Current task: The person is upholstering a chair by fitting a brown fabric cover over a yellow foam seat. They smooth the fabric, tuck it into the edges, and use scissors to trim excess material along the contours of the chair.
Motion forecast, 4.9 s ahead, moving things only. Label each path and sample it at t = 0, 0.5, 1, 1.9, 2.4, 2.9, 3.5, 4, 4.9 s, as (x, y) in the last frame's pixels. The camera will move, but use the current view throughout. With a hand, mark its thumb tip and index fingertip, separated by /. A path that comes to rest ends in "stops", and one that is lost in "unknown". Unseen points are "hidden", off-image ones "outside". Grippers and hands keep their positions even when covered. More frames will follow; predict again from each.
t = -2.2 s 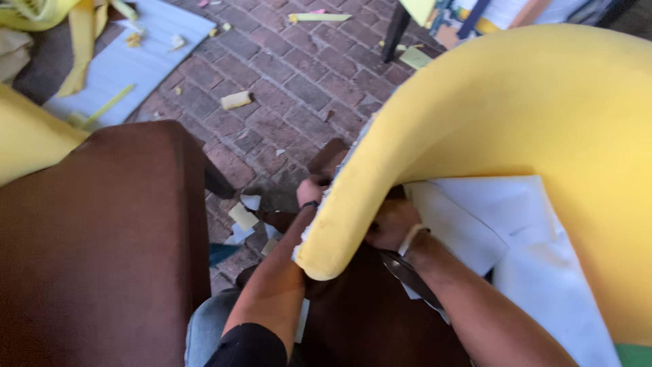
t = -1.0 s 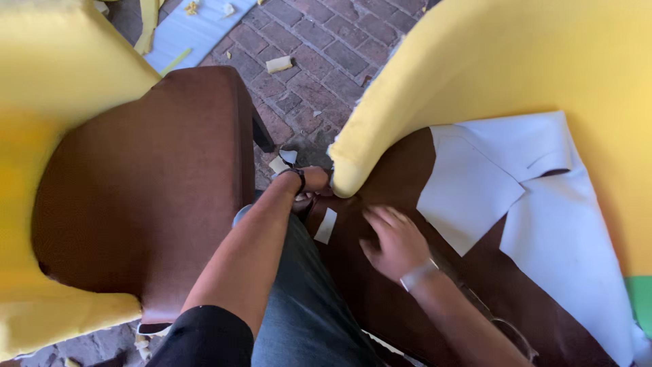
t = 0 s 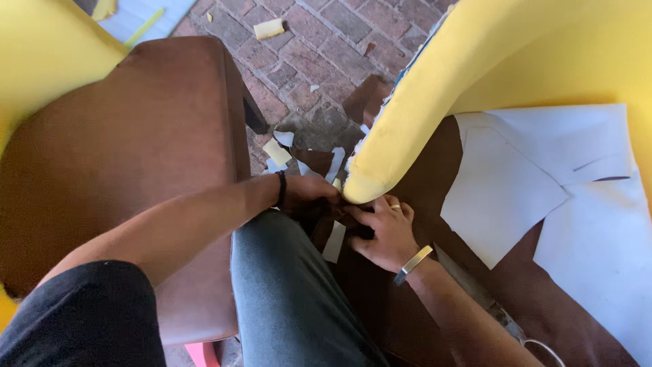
brown fabric cover with white backing: (448, 250) (441, 256) (428, 265) (419, 260) (420, 259) (423, 280) (424, 260) (423, 256) (422, 264)
left hand: (335, 201)/(336, 210) (336, 184)/(337, 186) (335, 178)/(339, 177) (339, 193)/(340, 193) (334, 193)/(333, 195) (319, 194)/(337, 187) (329, 162)/(337, 163) (336, 146)/(344, 144) (344, 172)/(339, 172)
right hand: (351, 246)/(348, 213) (374, 224)/(376, 201) (387, 215)/(383, 198) (373, 209)/(364, 184) (376, 197)/(366, 177) (394, 242)/(401, 188) (391, 201)/(385, 179) (360, 190)/(353, 175) (363, 199)/(355, 177)

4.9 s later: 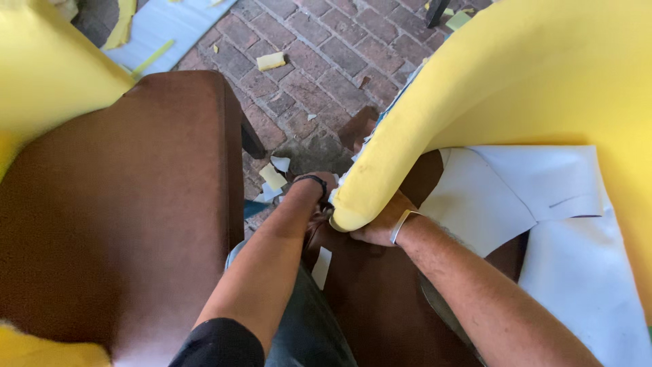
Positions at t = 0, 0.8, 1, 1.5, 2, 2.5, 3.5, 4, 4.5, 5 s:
brown fabric cover with white backing: (407, 291) (405, 293) (403, 293) (405, 296) (405, 292) (410, 289) (407, 291) (406, 290) (407, 301) (412, 311)
left hand: (336, 194)/(331, 193) (337, 185)/(333, 184) (331, 182)/(329, 180) (325, 188)/(320, 188) (330, 174)/(314, 172) (341, 176)/(334, 174) (340, 171)/(336, 176) (340, 172)/(338, 177) (323, 211)/(320, 211) (336, 239)/(322, 230)
right hand: (348, 227)/(341, 204) (349, 234)/(335, 199) (350, 235)/(340, 202) (349, 237)/(340, 205) (357, 234)/(353, 210) (351, 234)/(335, 213) (363, 229)/(361, 208) (352, 226)/(346, 202) (356, 231)/(355, 212) (362, 279)/(358, 257)

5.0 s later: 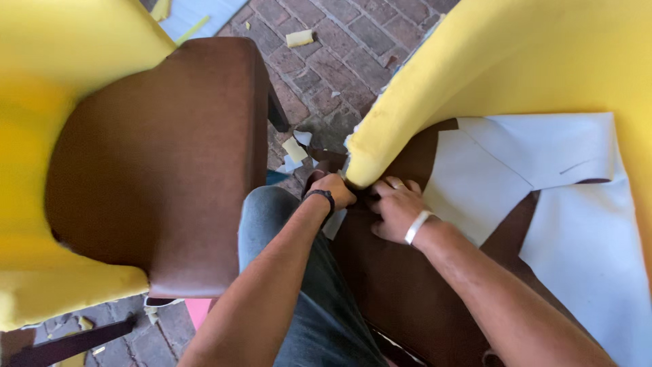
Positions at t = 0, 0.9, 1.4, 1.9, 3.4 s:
brown fabric cover with white backing: (418, 265) (418, 270) (414, 273) (419, 282) (431, 255)
left hand: (352, 201)/(340, 194) (357, 204)/(356, 204) (354, 196)/(346, 189) (352, 193)/(354, 192) (348, 191)/(347, 187)
right hand: (374, 229)/(372, 211) (371, 239)/(367, 210) (367, 231)/(362, 209) (374, 240)/(371, 225) (432, 299)/(452, 316)

